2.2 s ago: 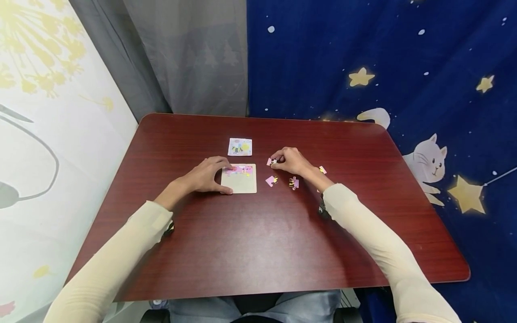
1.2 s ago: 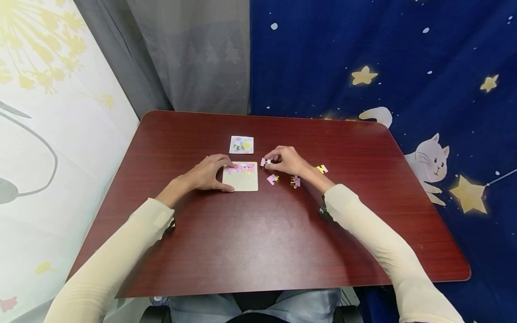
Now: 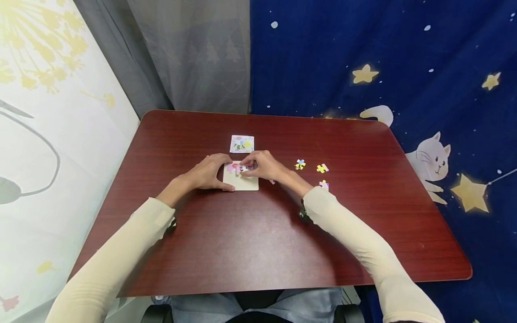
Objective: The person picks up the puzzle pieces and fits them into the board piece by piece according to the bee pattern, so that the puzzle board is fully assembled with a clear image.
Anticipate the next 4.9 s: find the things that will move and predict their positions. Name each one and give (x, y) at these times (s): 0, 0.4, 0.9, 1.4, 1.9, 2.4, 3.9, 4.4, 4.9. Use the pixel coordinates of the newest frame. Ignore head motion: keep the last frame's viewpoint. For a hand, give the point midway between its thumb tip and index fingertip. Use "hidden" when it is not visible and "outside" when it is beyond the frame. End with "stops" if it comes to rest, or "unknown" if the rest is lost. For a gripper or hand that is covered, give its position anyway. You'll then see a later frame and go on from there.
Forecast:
pink puzzle piece with black and white patch: (241, 169) (235, 171) (231, 173) stops
right hand: (237, 170) (231, 172) (226, 175) (225, 176) (225, 175) (226, 174) (247, 165) (262, 162) (274, 161)

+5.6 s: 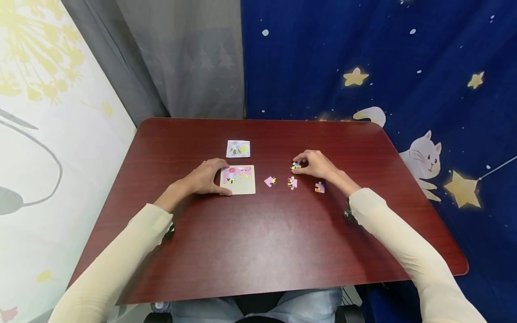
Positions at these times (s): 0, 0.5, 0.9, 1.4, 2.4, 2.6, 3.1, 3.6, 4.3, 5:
blue, yellow and black puzzle piece: (296, 166) (295, 167) (294, 167) (290, 165) (266, 165) (262, 165) (250, 170) (242, 173) (236, 177) (237, 178)
right hand: (289, 166) (289, 168) (289, 167) (284, 165) (261, 165) (257, 167) (245, 171) (237, 174) (232, 177) (230, 179)

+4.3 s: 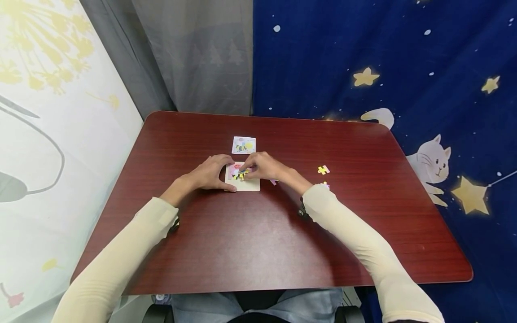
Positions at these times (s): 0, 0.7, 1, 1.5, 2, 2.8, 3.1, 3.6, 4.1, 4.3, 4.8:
right hand: (237, 174) (235, 176) (236, 176) (235, 177) (235, 177) (239, 174) (239, 174) (245, 170) (263, 166) (271, 164) (294, 162)

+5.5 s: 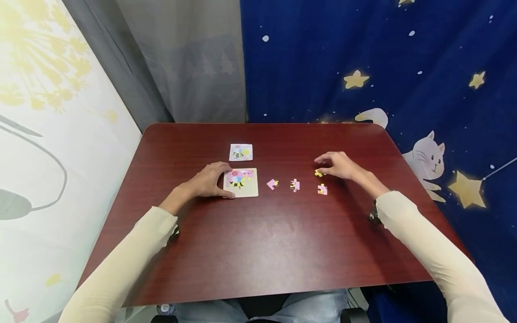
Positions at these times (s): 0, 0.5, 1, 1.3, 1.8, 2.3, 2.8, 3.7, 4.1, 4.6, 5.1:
yellow puzzle piece: (319, 172) (321, 172) (320, 173) (320, 172) (314, 169) (299, 168) (286, 168) (262, 172) (254, 177) (248, 180) (247, 180)
right hand: (313, 166) (318, 170) (318, 173) (319, 173) (313, 171) (298, 169) (285, 168) (260, 173) (252, 177) (246, 182) (246, 182)

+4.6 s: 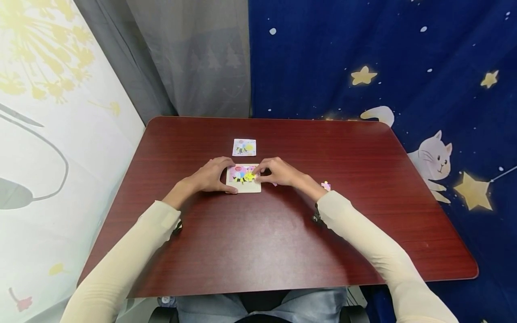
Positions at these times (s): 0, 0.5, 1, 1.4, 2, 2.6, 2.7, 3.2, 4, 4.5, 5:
right hand: (249, 178) (249, 179) (249, 179) (248, 179) (246, 179) (246, 178) (246, 178) (246, 178) (263, 174) (268, 180) (266, 179)

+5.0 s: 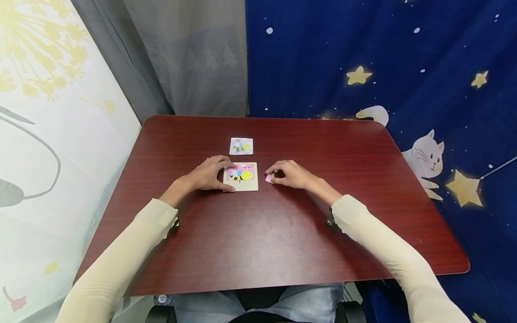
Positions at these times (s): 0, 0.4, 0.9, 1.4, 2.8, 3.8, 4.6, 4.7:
pink corner puzzle piece: (270, 178) (270, 179) (268, 179) (258, 178) (233, 181) stops
right hand: (264, 178) (264, 180) (262, 180) (253, 178) (228, 183) stops

